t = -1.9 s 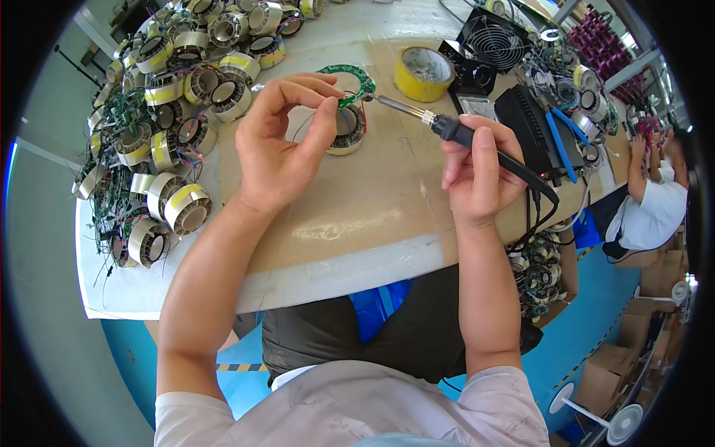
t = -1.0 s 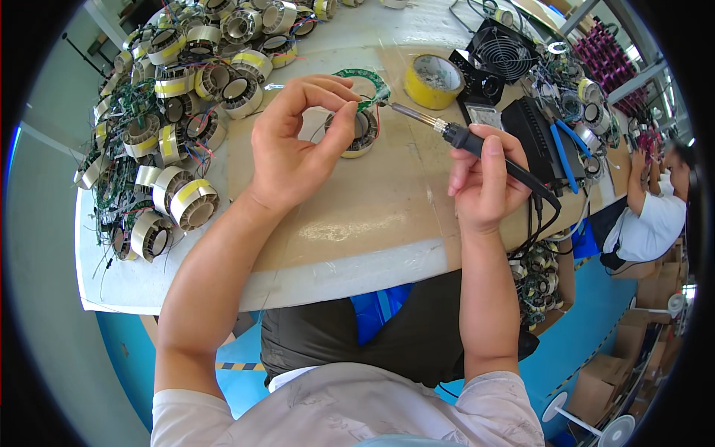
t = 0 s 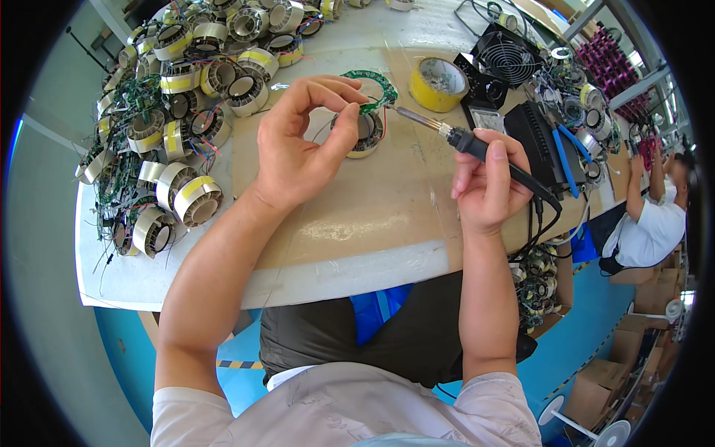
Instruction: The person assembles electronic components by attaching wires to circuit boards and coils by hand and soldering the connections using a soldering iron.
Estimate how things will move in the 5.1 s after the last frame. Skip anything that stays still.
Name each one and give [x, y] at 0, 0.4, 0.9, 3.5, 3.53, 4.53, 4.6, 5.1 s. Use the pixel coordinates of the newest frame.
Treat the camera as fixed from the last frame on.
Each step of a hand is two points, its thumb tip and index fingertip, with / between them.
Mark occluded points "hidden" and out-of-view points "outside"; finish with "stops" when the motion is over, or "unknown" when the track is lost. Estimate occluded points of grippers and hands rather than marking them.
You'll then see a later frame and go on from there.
black soldering iron: [467, 142] [454, 126] [445, 161] [438, 193] [438, 193] [546, 140] [537, 125] [532, 119]
left hand: [353, 113]/[346, 107] [343, 105]/[341, 100] [339, 88]/[337, 86] [360, 120]/[380, 97] [360, 119]/[380, 97] [352, 121]/[370, 96] [348, 119]/[364, 95] [337, 106]/[349, 85]
right hand: [495, 144]/[480, 133] [473, 139]/[471, 110] [391, 119]/[417, 61] [461, 208]/[466, 172] [461, 208]/[466, 172] [523, 112]/[520, 111] [506, 100]/[504, 103] [349, 137]/[367, 119]

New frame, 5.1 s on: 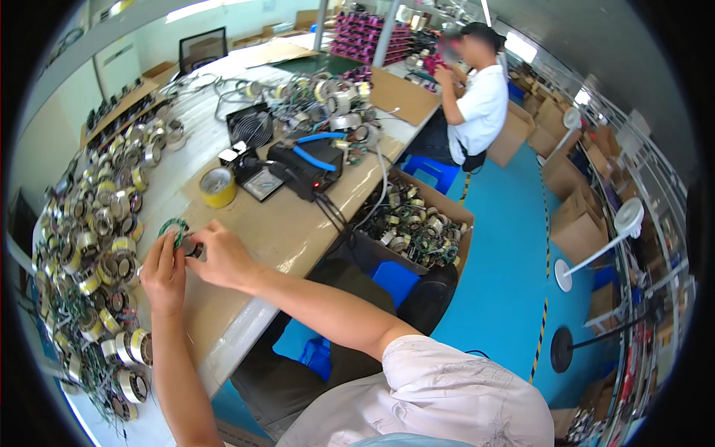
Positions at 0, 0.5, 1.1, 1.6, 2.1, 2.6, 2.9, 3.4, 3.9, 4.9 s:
coil with attached green ring board: [182, 240] [213, 202] [388, 88] hidden hidden hidden hidden hidden hidden hidden
round coil with yellow tape: [142, 346] [142, 346] [142, 346] [142, 346] [142, 346] [153, 278] [171, 249] [181, 258] [188, 240] [184, 259]
thin solder wire: hidden hidden hidden hidden hidden hidden [152, 405] [146, 411] [119, 393] [166, 349]
left hand: [174, 247]/[170, 231] [160, 253]/[143, 229] [171, 257]/[171, 246] [206, 246]/[202, 215] [227, 301]/[227, 289] [183, 409]/[173, 384] [85, 337]/[73, 319] [75, 302]/[70, 303] unknown
right hand: [191, 259]/[194, 242] [221, 202]/[225, 195] [392, 86]/[391, 88] [411, 108]/[407, 109] [159, 278]/[140, 267] [170, 274]/[151, 257] [187, 259]/[174, 234] [193, 264]/[182, 251] [202, 247]/[189, 240] [167, 239]/[157, 220]

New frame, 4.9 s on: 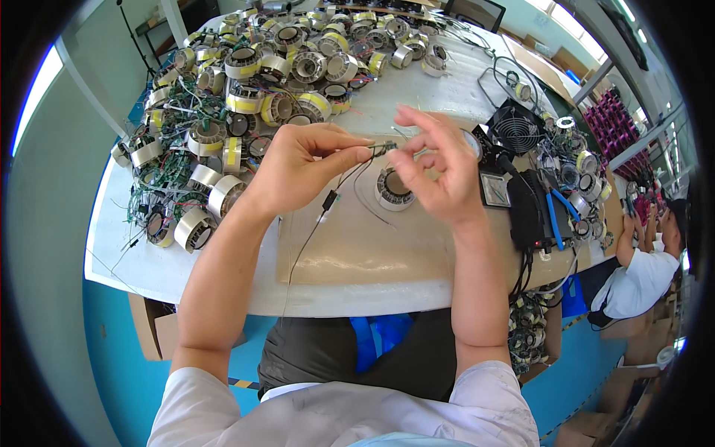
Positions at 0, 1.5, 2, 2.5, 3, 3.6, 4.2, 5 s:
round coil with yellow tape: [394, 188] [407, 210] [402, 220] stops
green ring circuit board with wires: [380, 149] [329, 88] [355, 137] [368, 142] [365, 145] [380, 145] [362, 140] [376, 143]
thin solder wire: [279, 240] [284, 240] [288, 252] [294, 258] hidden hidden hidden [302, 268]
left hand: [359, 153]/[367, 142] [322, 108]/[322, 85] [348, 143]/[349, 121] [354, 153]/[357, 137] [354, 154]/[362, 135] [359, 159]/[371, 139] [342, 154]/[353, 130] [364, 158]/[371, 138]
right hand: [396, 153]/[401, 124] [412, 226]/[392, 149] [360, 213]/[357, 188] [368, 158]/[369, 151] [370, 157]/[370, 153] [377, 155]/[376, 156] [358, 160]/[361, 158] [373, 163]/[378, 157]

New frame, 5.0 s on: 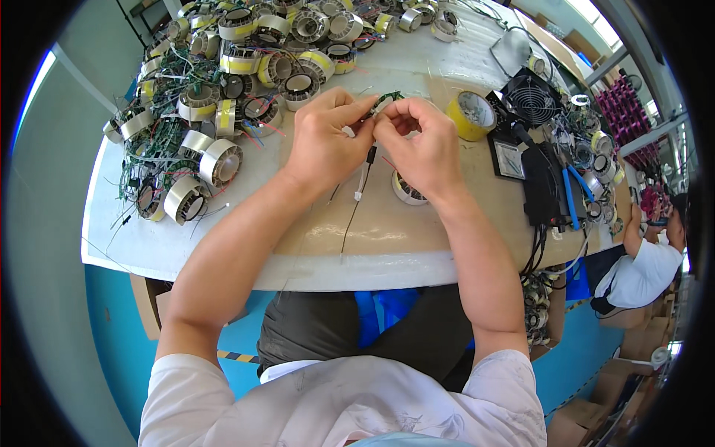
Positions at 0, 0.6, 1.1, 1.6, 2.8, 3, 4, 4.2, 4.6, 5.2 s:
round coil with yellow tape: [410, 187] [418, 179] [410, 167] [391, 141] [384, 151] [388, 153] [383, 152] [383, 150] [376, 145] [386, 149]
green ring circuit board with wires: [384, 102] [387, 100] [372, 102] [373, 89] [389, 93] [391, 94] [392, 100] [390, 98] [379, 89] [392, 92]
thin solder wire: [302, 237] [306, 230] [306, 216] hidden [301, 233] [304, 234] [307, 230] [304, 230] [301, 231] [309, 224]
left hand: [371, 118]/[379, 97] [375, 113]/[379, 95] [368, 106]/[363, 95] [358, 102]/[363, 89] [371, 103]/[381, 87] [373, 105]/[383, 88] [377, 99]/[377, 99] [372, 97]/[374, 96] [363, 92]/[366, 92] [372, 98]/[377, 90]
right hand: [380, 123]/[386, 118] [391, 116]/[400, 115] [409, 164]/[412, 153] [387, 138]/[396, 133] [386, 109]/[387, 107] [386, 109]/[388, 107] [393, 108]/[399, 94] [391, 110]/[399, 95] [389, 101]/[392, 99] [392, 105]/[398, 108]

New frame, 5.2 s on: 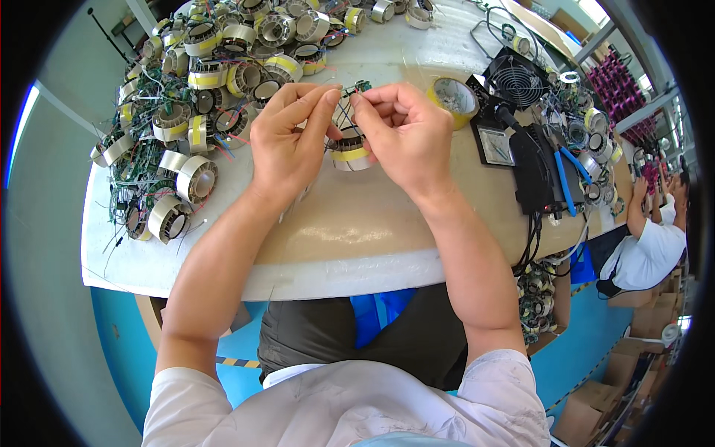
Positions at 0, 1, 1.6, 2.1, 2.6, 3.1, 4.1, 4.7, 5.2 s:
black soldering iron: [506, 116] [506, 116] [506, 116] [506, 116] [506, 116] [506, 116] [512, 122] [465, 169] [433, 193]
round coil with yellow tape: [353, 150] [373, 158] [366, 159] [364, 157] [369, 156] [367, 155] [360, 158] stops
green ring circuit board with wires: [354, 89] [373, 113] [357, 122] [355, 119] [364, 118] stops
left hand: [333, 99]/[338, 89] [364, 135]/[377, 116] [352, 143]/[364, 128] [324, 109]/[314, 97] [325, 119]/[319, 120] [341, 139]/[332, 133] [344, 126]/[335, 124] [340, 127]/[330, 126] [337, 126]/[328, 124]
right hand: [355, 103]/[363, 105] [407, 112]/[411, 123] [376, 118]/[370, 107] [373, 116]/[373, 103] [377, 117]/[376, 103] [381, 117]/[378, 103] [535, 126]/[523, 130] [470, 193]/[496, 178] [441, 213]/[454, 194]

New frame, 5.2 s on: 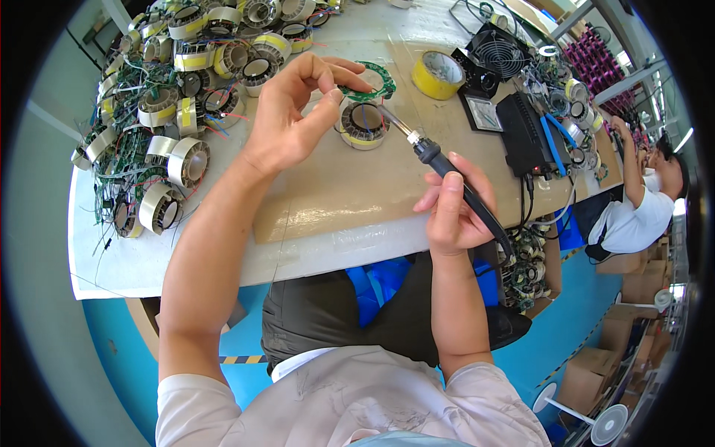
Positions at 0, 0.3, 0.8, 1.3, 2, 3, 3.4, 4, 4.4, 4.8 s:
black soldering iron: [433, 156] [426, 154] [422, 160] [420, 156] [466, 117] [450, 146] [449, 144] [449, 143] [449, 141] hidden
thin solder wire: [287, 216] [286, 215] [287, 212] [288, 214] [288, 212] [299, 206] stops
left hand: [338, 94]/[328, 92] [338, 94]/[328, 93] [334, 102]/[325, 98] [333, 100]/[323, 96] [339, 96]/[330, 95] [348, 94]/[349, 93] [351, 96]/[348, 95] [353, 100]/[351, 96] unknown
right hand: [444, 174]/[454, 155] [438, 173]/[446, 155] [431, 176]/[440, 158] [431, 174]/[439, 157] [456, 118]/[462, 95] [458, 160]/[465, 140] unknown

